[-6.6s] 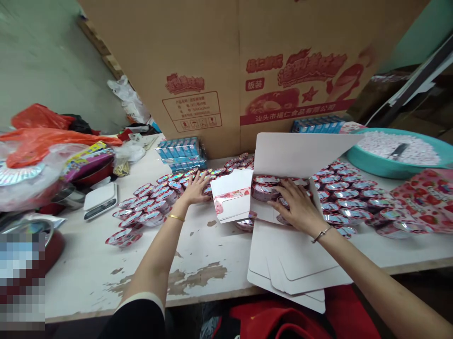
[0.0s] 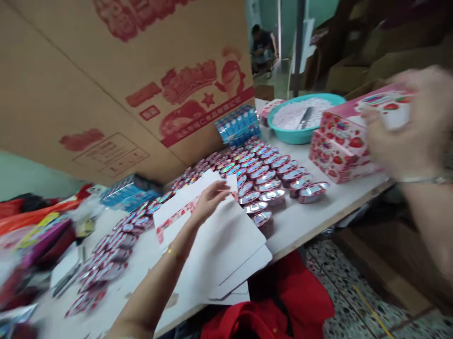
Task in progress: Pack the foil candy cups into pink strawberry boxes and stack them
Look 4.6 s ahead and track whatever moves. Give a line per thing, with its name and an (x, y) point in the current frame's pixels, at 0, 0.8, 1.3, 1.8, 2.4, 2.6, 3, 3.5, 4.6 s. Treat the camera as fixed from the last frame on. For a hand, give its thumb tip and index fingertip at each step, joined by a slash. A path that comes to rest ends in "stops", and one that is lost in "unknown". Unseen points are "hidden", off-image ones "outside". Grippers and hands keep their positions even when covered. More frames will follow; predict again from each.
pink strawberry box: (368, 121) (362, 132) stops
pink strawberry box: (216, 226) (159, 230) (158, 240) (156, 238) (164, 243) (167, 244) (179, 238) (94, 262) (183, 226)
bunch of foil candy cups: hidden hidden hidden hidden (136, 228) (136, 228) (136, 228) (136, 228) (143, 220)
left hand: (228, 190)/(227, 182) (121, 212)/(123, 206) (122, 214)/(144, 200) (151, 220)/(156, 211) (167, 228)/(154, 206) (163, 243)/(152, 218) (180, 241)/(153, 221) unknown
right hand: (367, 114)/(378, 98) (168, 191)/(181, 179) unknown

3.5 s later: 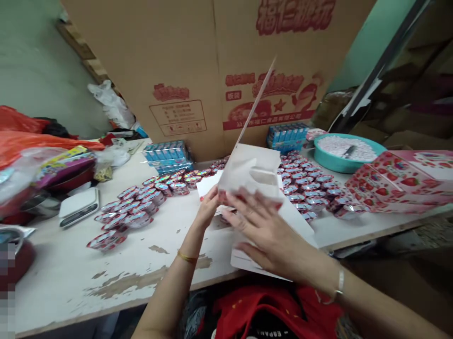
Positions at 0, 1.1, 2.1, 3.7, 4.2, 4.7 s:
pink strawberry box: (251, 179) (243, 196) hidden (250, 192) (249, 192) (247, 192)
bunch of foil candy cups: (178, 187) (177, 183) (256, 185) stops
right hand: (239, 240)/(219, 213) (263, 189)/(270, 179) unknown

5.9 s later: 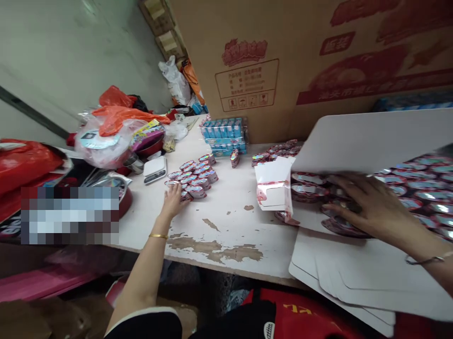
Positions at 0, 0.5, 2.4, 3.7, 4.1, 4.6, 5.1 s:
pink strawberry box: (333, 200) (326, 194) (330, 191) (352, 194) (356, 194) (350, 194) (340, 192)
bunch of foil candy cups: (177, 193) (196, 173) (318, 204) hidden hidden hidden hidden
left hand: (187, 199)/(180, 184) (221, 179)/(197, 158) unknown
right hand: (325, 206)/(323, 177) (325, 215)/(321, 199) (342, 224)/(352, 181) (384, 235)/(427, 194) (390, 235)/(403, 197) (371, 228)/(386, 199) (372, 224)/(376, 197)

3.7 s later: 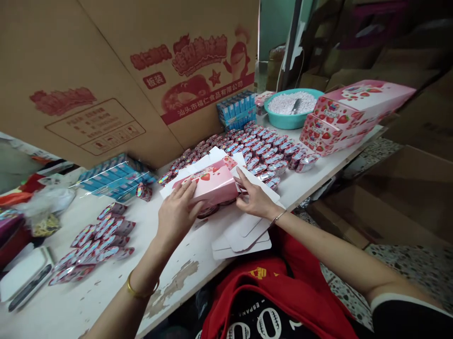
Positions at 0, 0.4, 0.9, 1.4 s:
left hand: (203, 199)/(197, 180) (211, 203)/(203, 182) (205, 205)/(199, 189) (208, 216)/(207, 196)
right hand: (240, 199)/(237, 166) (240, 198)/(227, 175) (233, 199)/(227, 178) (235, 195)/(225, 178)

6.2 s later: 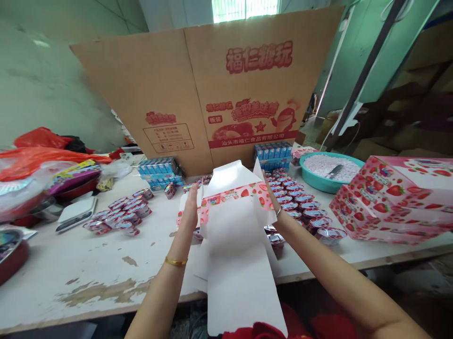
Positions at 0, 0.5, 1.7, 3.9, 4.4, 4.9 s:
pink strawberry box: (234, 207) (225, 197) (230, 223) hidden (238, 203) (228, 204)
bunch of foil candy cups: (328, 233) (328, 233) (328, 233) (328, 233) (329, 228) (279, 188)
left hand: (196, 183)/(195, 177) (201, 180)/(206, 184) (215, 216)/(203, 196) (342, 232)/(320, 210) (338, 240)/(334, 217) (286, 201)/(282, 178)

